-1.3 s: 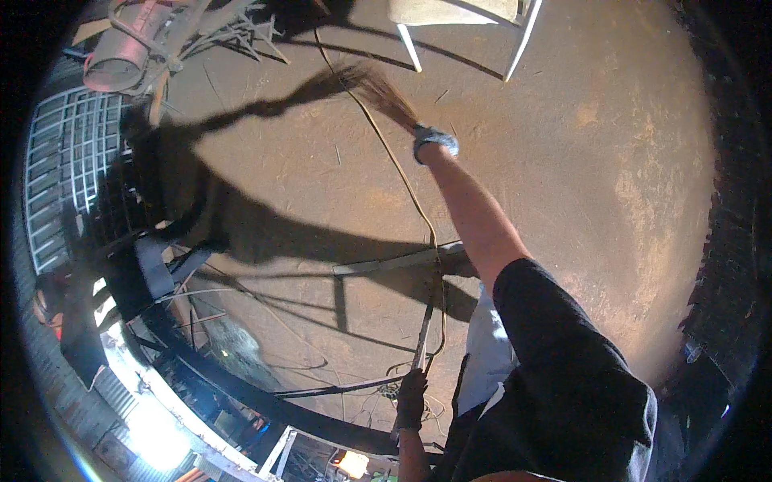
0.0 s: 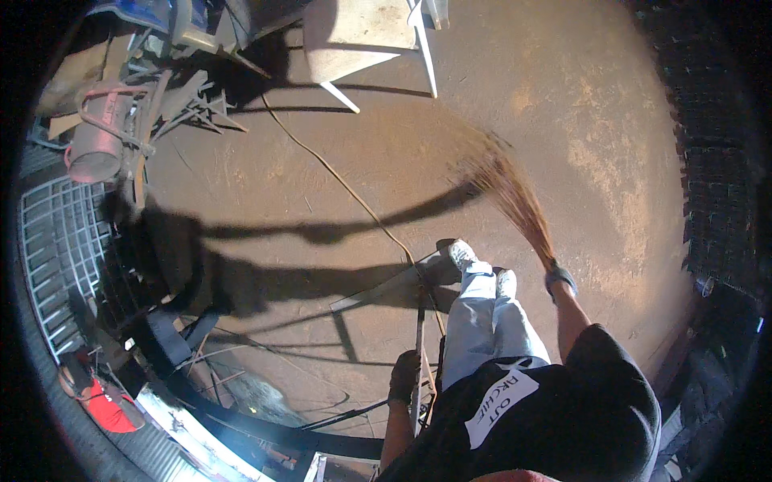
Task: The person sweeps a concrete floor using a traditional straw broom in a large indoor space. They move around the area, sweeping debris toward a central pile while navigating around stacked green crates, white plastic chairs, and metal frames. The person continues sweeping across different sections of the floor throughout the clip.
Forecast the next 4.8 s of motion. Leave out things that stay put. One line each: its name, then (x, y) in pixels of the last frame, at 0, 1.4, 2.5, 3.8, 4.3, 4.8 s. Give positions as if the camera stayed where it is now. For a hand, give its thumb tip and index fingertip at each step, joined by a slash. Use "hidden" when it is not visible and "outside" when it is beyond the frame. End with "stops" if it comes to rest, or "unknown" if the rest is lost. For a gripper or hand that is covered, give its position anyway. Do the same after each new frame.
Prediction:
straw broom: (520, 207) (504, 222) (534, 157) (590, 191) (575, 173) (571, 183)
left hand: (416, 359)/(415, 351) (420, 342)/(420, 336) (473, 331)/(468, 322) (452, 335)/(447, 330) (463, 334)/(458, 327) (449, 344)/(445, 336)
right hand: (550, 267)/(552, 273) (524, 291)/(530, 268) (557, 222)/(558, 209) (589, 241)/(587, 256) (572, 238)/(580, 224) (553, 237)/(553, 237)

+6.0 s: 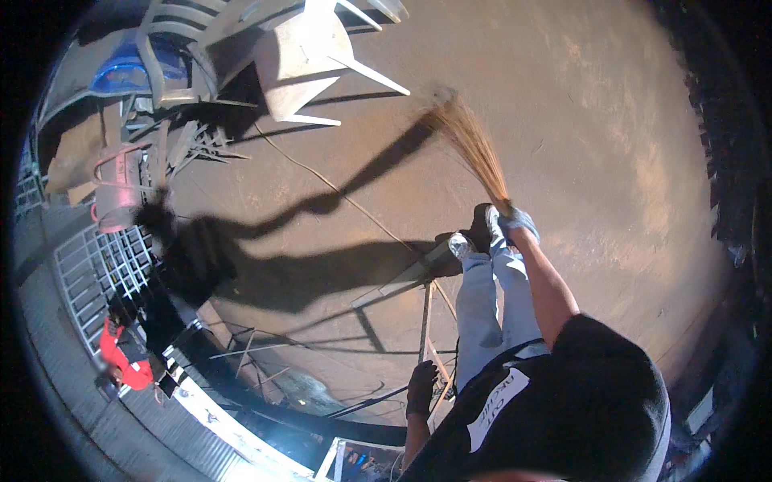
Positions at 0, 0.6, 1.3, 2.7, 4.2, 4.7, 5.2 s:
straw broom: (481, 158) (477, 163) (405, 201) (554, 213) (549, 200) (520, 201) (595, 241)
left hand: (430, 369)/(431, 362) (431, 364)/(432, 356) (430, 365)/(429, 355) (426, 365)/(423, 355) (433, 353)/(433, 343) (413, 357)/(413, 346) (414, 343)/(417, 333)
right hand: (502, 215)/(506, 210) (510, 225)/(514, 218) (444, 240)/(449, 233) (582, 265)/(587, 262) (570, 272)/(573, 251) (558, 254)/(561, 253) (593, 307)/(598, 289)

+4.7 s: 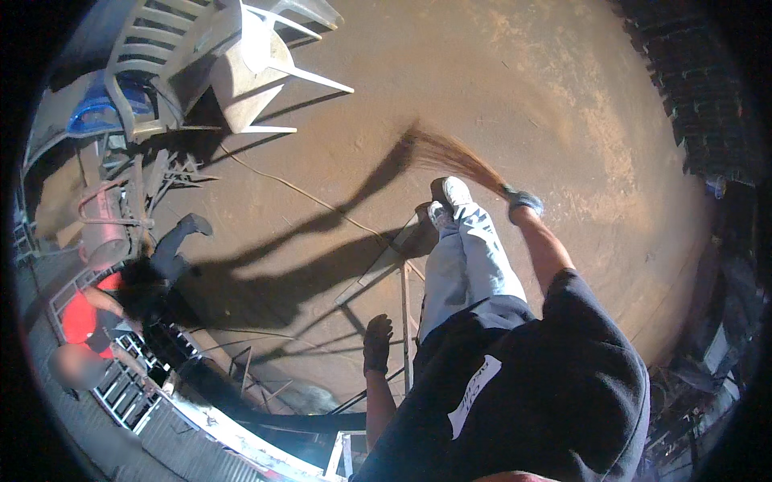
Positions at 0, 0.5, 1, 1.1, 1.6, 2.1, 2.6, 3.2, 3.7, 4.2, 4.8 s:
straw broom: (464, 163) (545, 183) (486, 156) (519, 153) (622, 214) (505, 191) (609, 197) (595, 186) (484, 124) (497, 92) (589, 138)
left hand: (387, 326)/(386, 316) (389, 314)/(390, 305) (411, 316)/(408, 308) (422, 317)/(420, 310) (494, 280)/(490, 274) (494, 301)/(488, 294) (488, 303)/(486, 296) (486, 296)/(480, 291) (477, 329)/(471, 324) (482, 336)/(477, 330) (501, 302)/(493, 297)
right hand: (512, 204)/(516, 204) (559, 248)/(561, 230) (519, 200)/(519, 197) (549, 202)/(547, 193) (623, 264)/(623, 259) (537, 228)/(535, 232) (619, 251)/(618, 247) (597, 228)/(593, 235) (516, 159)/(514, 156) (521, 112)/(526, 118) (603, 167)/(601, 169)

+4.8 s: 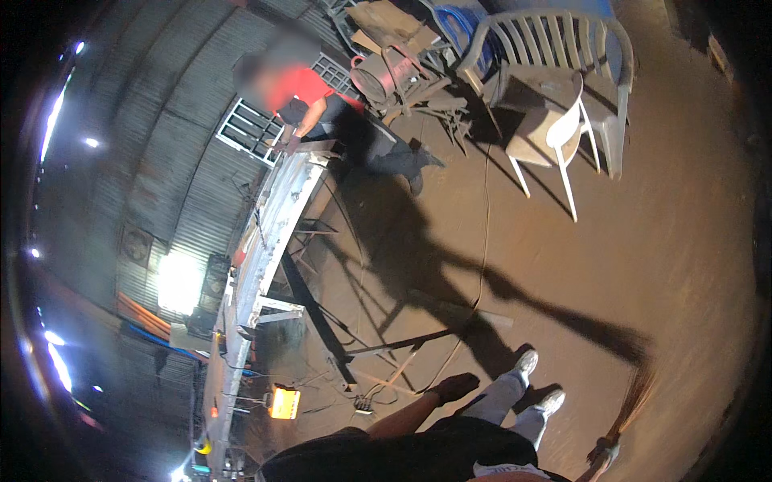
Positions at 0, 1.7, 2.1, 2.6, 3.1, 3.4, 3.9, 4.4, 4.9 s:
straw broom: (631, 407) (621, 370) (583, 478) (590, 457) (592, 476) outside outside outside outside
left hand: (475, 387)/(475, 383) (444, 392)/(447, 389) (468, 395)/(473, 391) (456, 422)/(461, 422) (403, 454)/(409, 450) outside/(439, 479) outside outside outside
right hand: (613, 433)/(611, 434) (585, 413)/(588, 410) outside outside outside outside outside outside outside

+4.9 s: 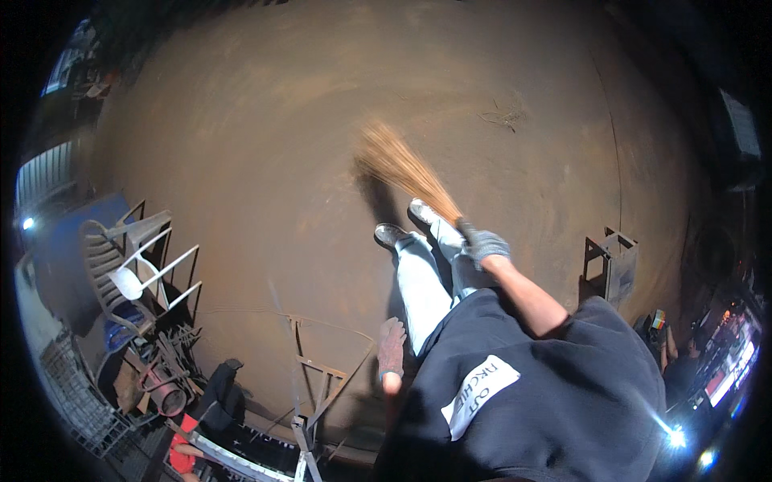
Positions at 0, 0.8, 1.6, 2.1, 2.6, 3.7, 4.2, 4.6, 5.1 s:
straw broom: (421, 183) (484, 161) (488, 133) (428, 172) (514, 162) (314, 185) (277, 221) (251, 271) (223, 267)
left hand: (395, 326)/(395, 320) (394, 319)/(393, 313) (377, 335)/(378, 329) (379, 330)/(379, 324) (379, 329)/(374, 320) (430, 335)/(428, 331) (360, 340)/(355, 338) (339, 353)/(341, 346) (326, 351)/(334, 347)
right hand: (465, 239)/(461, 219) (510, 223)/(511, 203) (518, 187)/(522, 181) (474, 229)/(473, 211) (540, 209)/(542, 200) (377, 175)/(382, 183) (346, 226)/(354, 225) (280, 260)/(287, 263) (238, 256)/(241, 255)

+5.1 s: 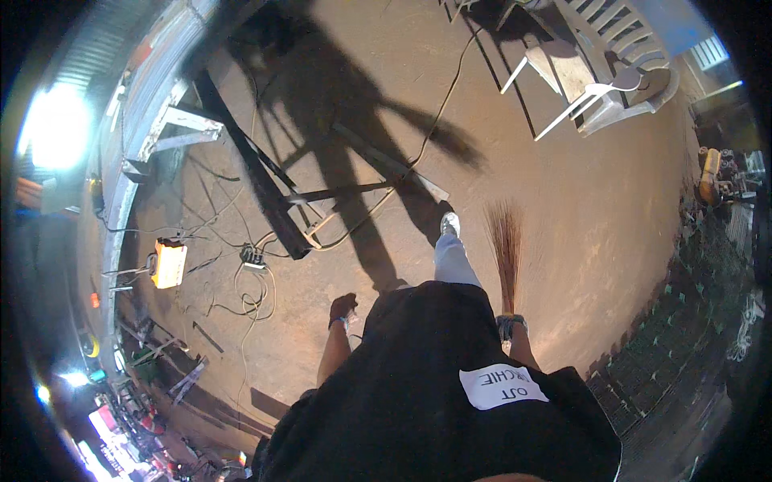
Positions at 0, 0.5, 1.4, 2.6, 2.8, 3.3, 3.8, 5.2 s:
straw broom: (507, 266) (519, 205) (506, 135) (451, 82) (459, 96) (461, 100) (449, 91) (468, 104)
left hand: (358, 299)/(355, 302) (392, 221)/(393, 225) (418, 202)/(420, 206) (569, 189)/(571, 193) (575, 185)/(576, 191) (584, 198)/(583, 199) (596, 200)/(596, 201) (593, 192)/(593, 191)
right hand: (500, 317)/(498, 319) (525, 263)/(528, 265) (535, 161)/(542, 178) (477, 92)/(479, 91) (499, 99)/(488, 95) (491, 105)/(492, 102) (487, 89)/(474, 84) (509, 79)/(493, 79)

